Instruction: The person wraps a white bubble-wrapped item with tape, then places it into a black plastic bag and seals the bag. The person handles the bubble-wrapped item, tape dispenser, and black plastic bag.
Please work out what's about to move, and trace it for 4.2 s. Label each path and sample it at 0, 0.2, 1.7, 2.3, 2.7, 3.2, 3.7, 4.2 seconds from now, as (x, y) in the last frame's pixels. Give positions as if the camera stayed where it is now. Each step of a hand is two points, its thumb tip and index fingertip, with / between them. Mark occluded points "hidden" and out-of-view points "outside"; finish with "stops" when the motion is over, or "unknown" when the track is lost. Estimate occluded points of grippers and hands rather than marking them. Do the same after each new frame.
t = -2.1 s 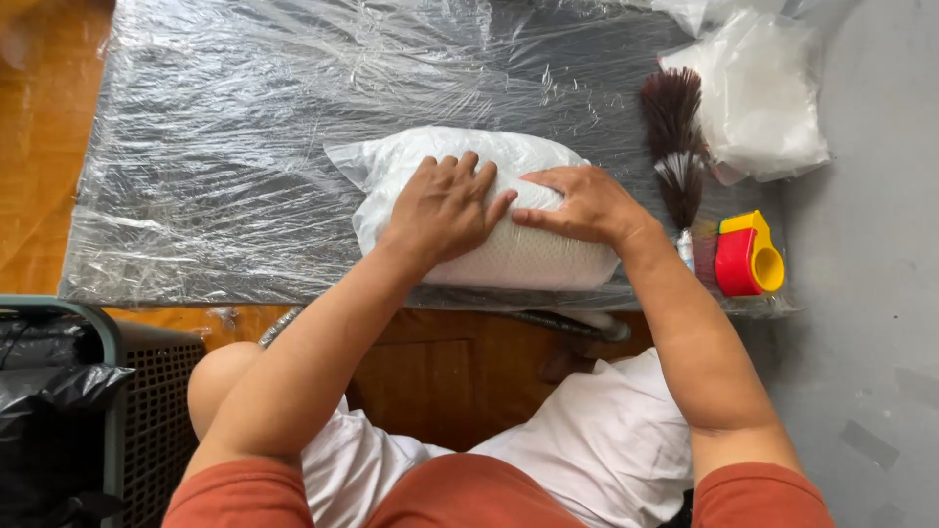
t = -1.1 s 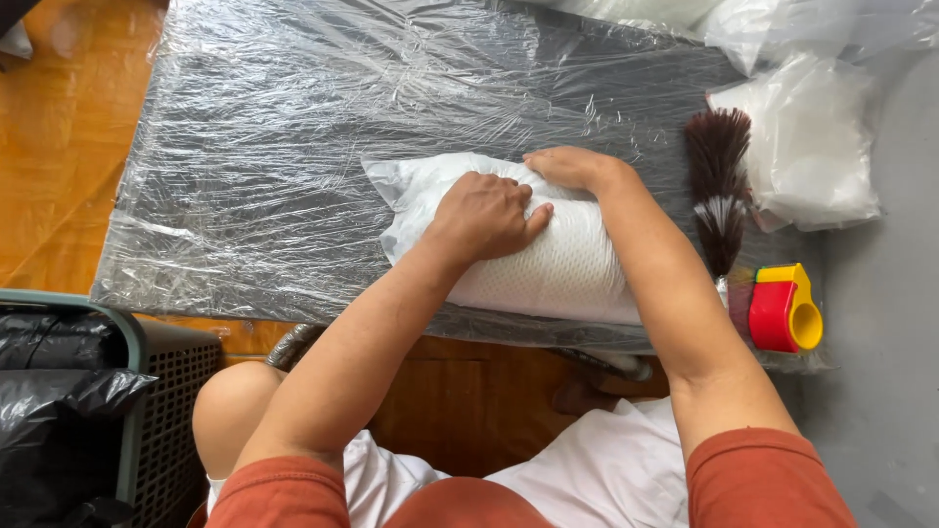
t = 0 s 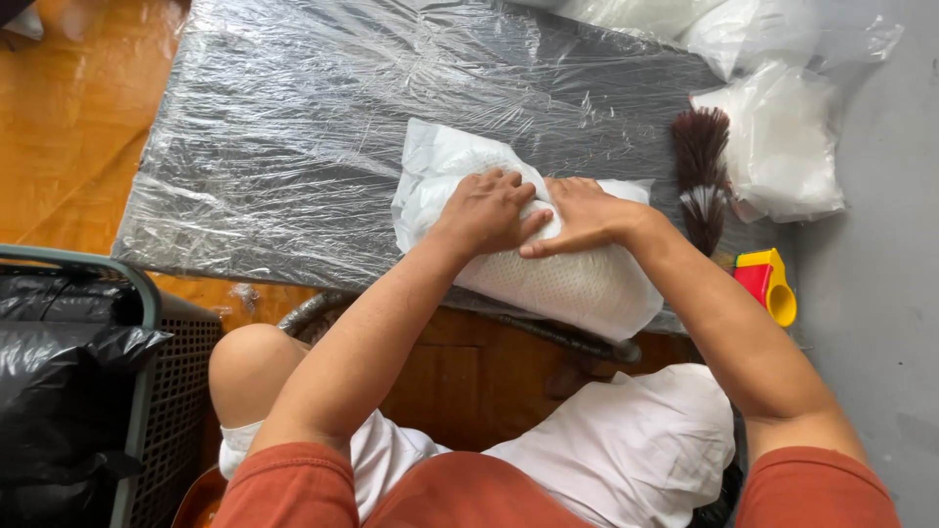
white plastic-wrapped pillow bundle: (528, 242) (526, 242) (552, 251) (573, 218) (567, 220) (566, 224) (568, 213) (572, 222)
left hand: (543, 215)/(523, 204) (544, 215)/(519, 196) (516, 313)/(552, 229) (527, 268)/(577, 191) (523, 267)/(567, 203) (528, 258)/(570, 209) (529, 273)/(576, 199) (536, 278)/(582, 209)
right hand: (518, 258)/(548, 196) (519, 263)/(544, 191) (560, 335)/(591, 219) (587, 276)/(605, 200) (581, 279)/(609, 205) (581, 286)/(588, 222) (586, 273)/(588, 207) (577, 275)/(587, 219)

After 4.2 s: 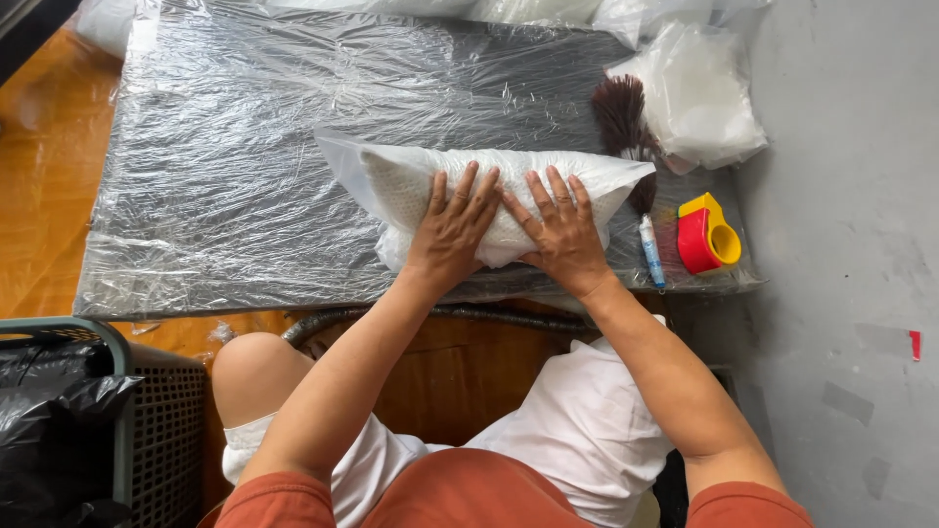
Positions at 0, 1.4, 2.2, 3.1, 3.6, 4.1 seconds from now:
right hand: (515, 253)/(503, 195) (509, 239)/(504, 204) (507, 245)/(503, 203) (507, 244)/(516, 192) (518, 265)/(518, 189) (615, 228)/(644, 189)

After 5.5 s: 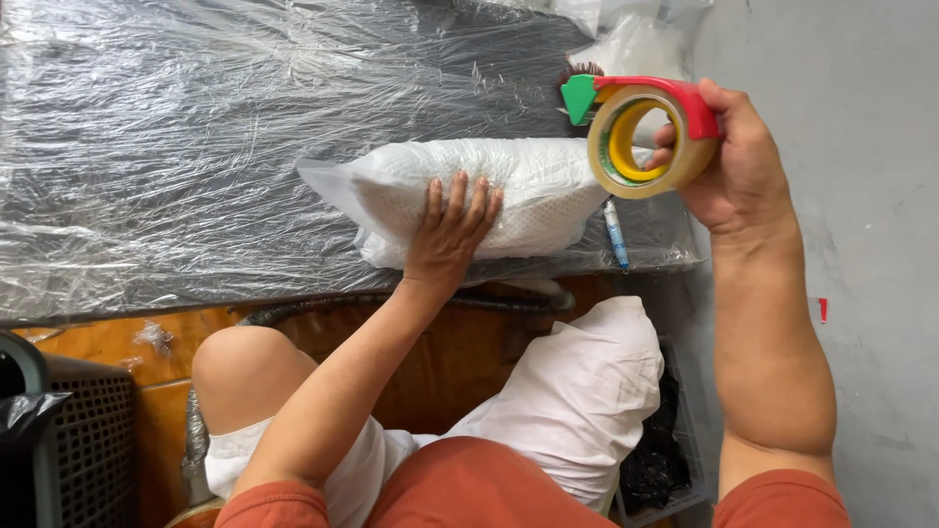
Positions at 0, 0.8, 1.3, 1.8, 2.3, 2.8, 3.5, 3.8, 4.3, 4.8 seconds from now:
white plastic-wrapped pillow bundle: (477, 197) (464, 203) (457, 203) (455, 201) (454, 191) (470, 179) (473, 184) (472, 182) (472, 179) (475, 186)
red and yellow tape dispenser: (646, 135) (495, 139) (492, 156) (488, 162) (495, 181) (507, 278) (499, 304) (497, 293) (501, 283) (501, 291)
left hand: (468, 214)/(498, 191) (470, 214)/(494, 191) (469, 212)/(491, 188) (462, 214)/(473, 184) (456, 198)/(467, 169) (461, 210)/(466, 156) (456, 194)/(465, 166) (469, 221)/(467, 162) (470, 232)/(466, 155) (488, 255)/(471, 164)
right hand: (704, 86)/(678, 104) (515, 81)/(504, 108) (505, 101)/(497, 129) (498, 107)/(492, 138) (498, 143)/(496, 167) (525, 281)/(516, 289) (511, 306)/(507, 314) (507, 292)/(503, 300) (508, 277)/(502, 288) (505, 284)/(502, 295)

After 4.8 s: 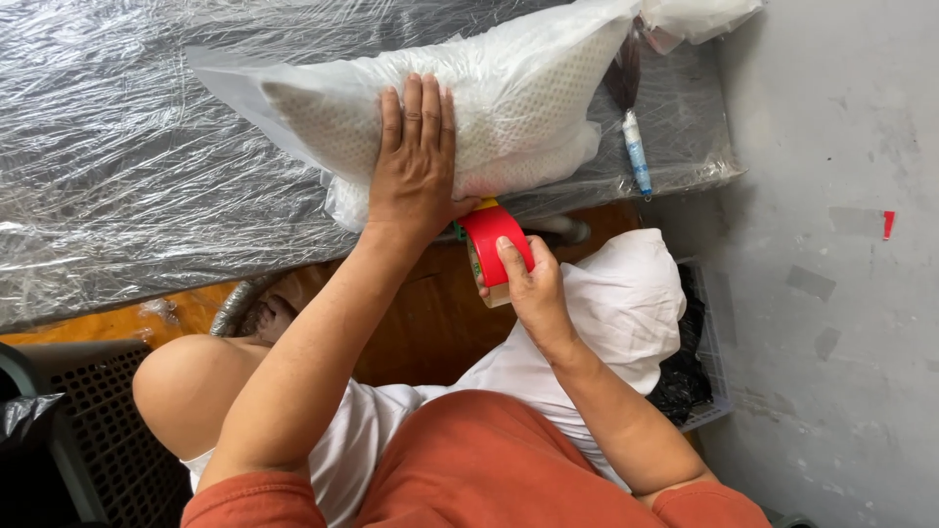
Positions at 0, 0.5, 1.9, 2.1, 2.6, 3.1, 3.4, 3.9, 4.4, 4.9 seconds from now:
white plastic-wrapped pillow bundle: (455, 117) (459, 131) (456, 121) (459, 121) (450, 124) (455, 121) (450, 118) (450, 117) (453, 130) (441, 142)
red and yellow tape dispenser: (496, 249) (501, 257) (685, 115) (690, 123) stops
left hand: (481, 200)/(446, 89) (493, 205)/(456, 118) (465, 208)/(444, 101) (479, 202)/(449, 98) (474, 202)/(439, 89) (472, 197)/(461, 86) (467, 189)/(456, 116) (489, 204)/(456, 114) (480, 217)/(467, 118) (386, 203)/(323, 175)
right hand: (501, 239)/(499, 249) (499, 231)/(504, 249) (668, 139)/(691, 131) (715, 83)/(743, 57) (431, 69)/(424, 50) (436, 61)/(425, 38) (430, 48)/(423, 40) (426, 40)/(442, 64) (455, 58)/(449, 59) (488, 90)/(488, 87)

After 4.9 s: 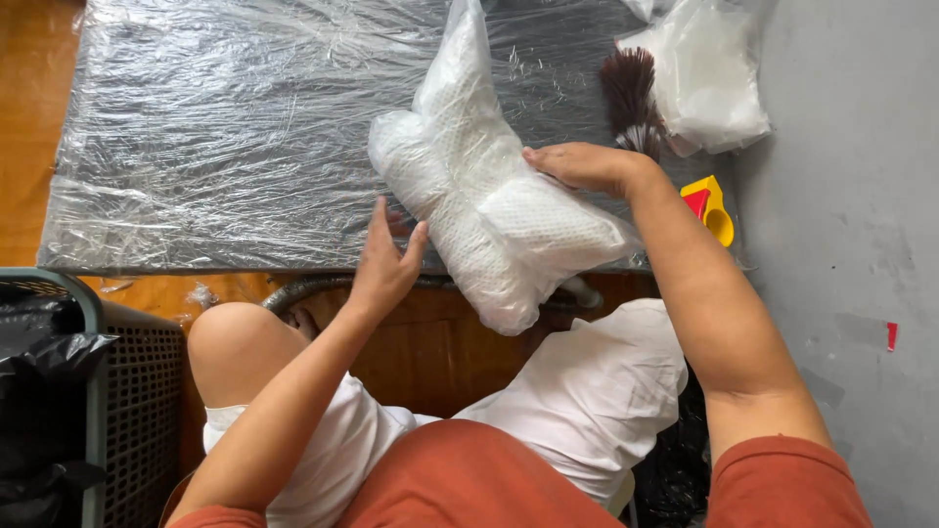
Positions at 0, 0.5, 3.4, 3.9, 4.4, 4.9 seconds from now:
white plastic-wrapped pillow bundle: (481, 188) (478, 196) (512, 227) (515, 197) stops
black plastic bag: hidden hidden (717, 418) (793, 375) (739, 245) (531, 211)
left hand: (427, 225)/(381, 197) (470, 199)/(411, 203) (429, 201)/(392, 211) (414, 203)/(389, 186) (581, 275)/(555, 179) (429, 136)/(444, 124)
right hand: (525, 149)/(526, 152) (501, 170)/(532, 173) (765, 468)/(770, 472) (876, 433)/(869, 431) (744, 362)/(728, 326) (633, 246)/(639, 213)

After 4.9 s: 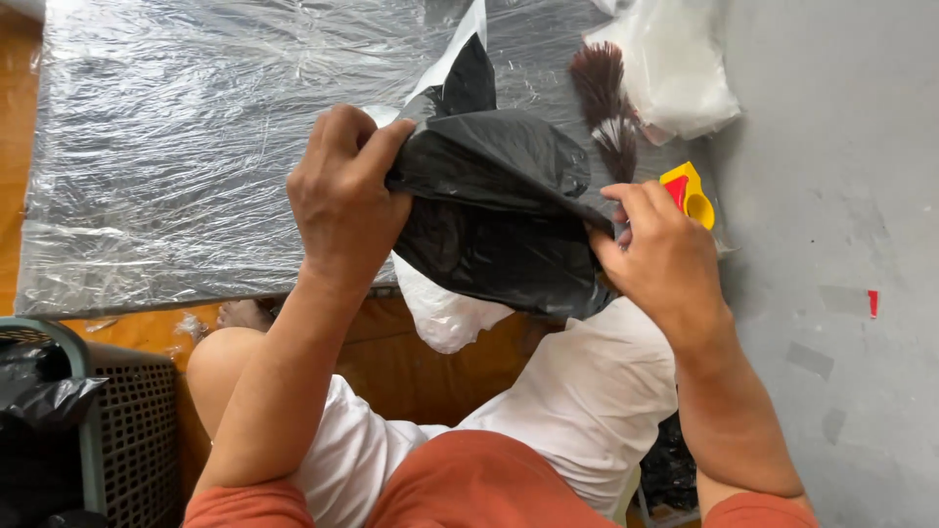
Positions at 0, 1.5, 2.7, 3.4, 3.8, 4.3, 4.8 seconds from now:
white plastic-wrapped pillow bundle: (443, 301) (512, 216) (436, 293) (442, 320) (404, 305) (386, 294) (392, 240)
black plastic bag: (499, 205) (314, 113) (319, 118) (296, 106) (284, 121) (288, 118) (334, 20)
left hand: (390, 140)/(403, 128) (284, 117)/(263, 126) (326, 163)/(310, 164) (280, 149)/(262, 117) (291, 177)/(287, 162) (302, 188)/(270, 158) (333, 169)/(272, 147)
right hand: (603, 231)/(605, 198) (553, 246)/(580, 174) (459, 394)/(498, 275) (532, 369)/(498, 254) (492, 335)/(457, 225) (445, 325)/(454, 212) (419, 289)/(491, 178)

